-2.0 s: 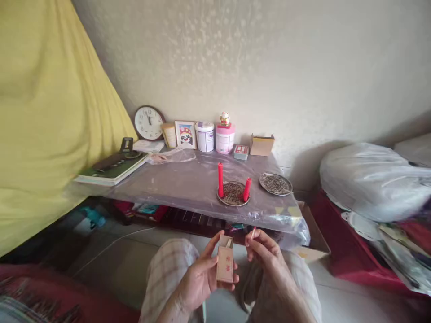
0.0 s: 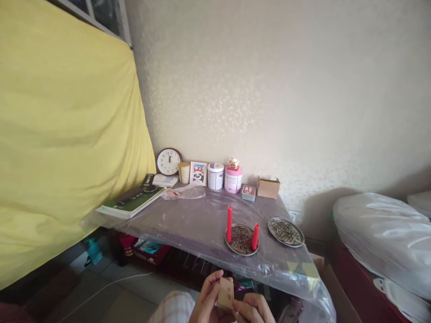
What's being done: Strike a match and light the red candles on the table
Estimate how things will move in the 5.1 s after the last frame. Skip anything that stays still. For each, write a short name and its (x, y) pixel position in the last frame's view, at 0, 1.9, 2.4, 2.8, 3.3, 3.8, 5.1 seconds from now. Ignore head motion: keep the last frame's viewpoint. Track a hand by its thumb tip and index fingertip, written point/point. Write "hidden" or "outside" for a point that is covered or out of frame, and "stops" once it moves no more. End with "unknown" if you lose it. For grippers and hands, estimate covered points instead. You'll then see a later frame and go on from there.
small tan matchbox: (226, 294) (225, 285) (223, 284) (224, 283) stops
wooden matchstick: hidden (241, 281) (235, 284) (233, 286) (236, 279) (245, 274) (232, 280)

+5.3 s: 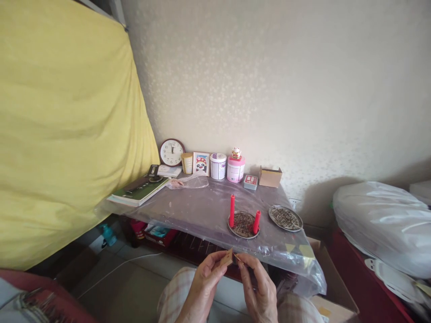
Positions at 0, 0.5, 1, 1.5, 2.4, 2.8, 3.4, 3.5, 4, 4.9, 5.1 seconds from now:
small tan matchbox: (226, 258) (227, 258) (226, 260) (226, 259) (224, 257) (225, 257) (227, 258) (226, 255) (220, 260) (217, 262) (216, 262)
wooden matchstick: (236, 257) (236, 257) (235, 257) (236, 257) (249, 244) (243, 249) (242, 250) (245, 242) (252, 240) (252, 233) (251, 231)
left hand: (226, 262)/(229, 253) (225, 260)/(230, 255) (225, 264)/(228, 254) (225, 262)/(227, 257) (220, 258)/(224, 254) (221, 257)/(224, 254) (221, 256)/(225, 253) (220, 257)/(224, 254) (215, 260)/(218, 259) (212, 263)/(214, 261) (210, 264)/(213, 261)
right hand: (243, 265)/(239, 259) (242, 266)/(239, 261) (242, 266)/(238, 261) (243, 266)/(239, 262) (255, 247)/(253, 247) (250, 254)/(249, 254) (247, 250)/(244, 252) (251, 246)/(249, 247) (259, 240)/(257, 245) (260, 238)/(262, 239) (260, 237)/(261, 237)

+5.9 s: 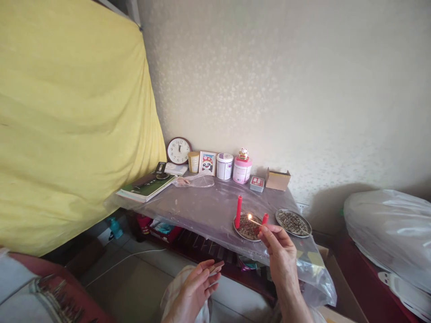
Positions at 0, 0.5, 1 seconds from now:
small tan matchbox: (216, 267) (210, 278) (211, 281)
wooden matchstick: (255, 222) (253, 217) (252, 208)
left hand: (207, 268)/(213, 262) (201, 277)/(208, 273) (201, 279)/(207, 276)
right hand: (263, 227)/(266, 229) (260, 221)/(263, 223) (258, 213)/(261, 217)

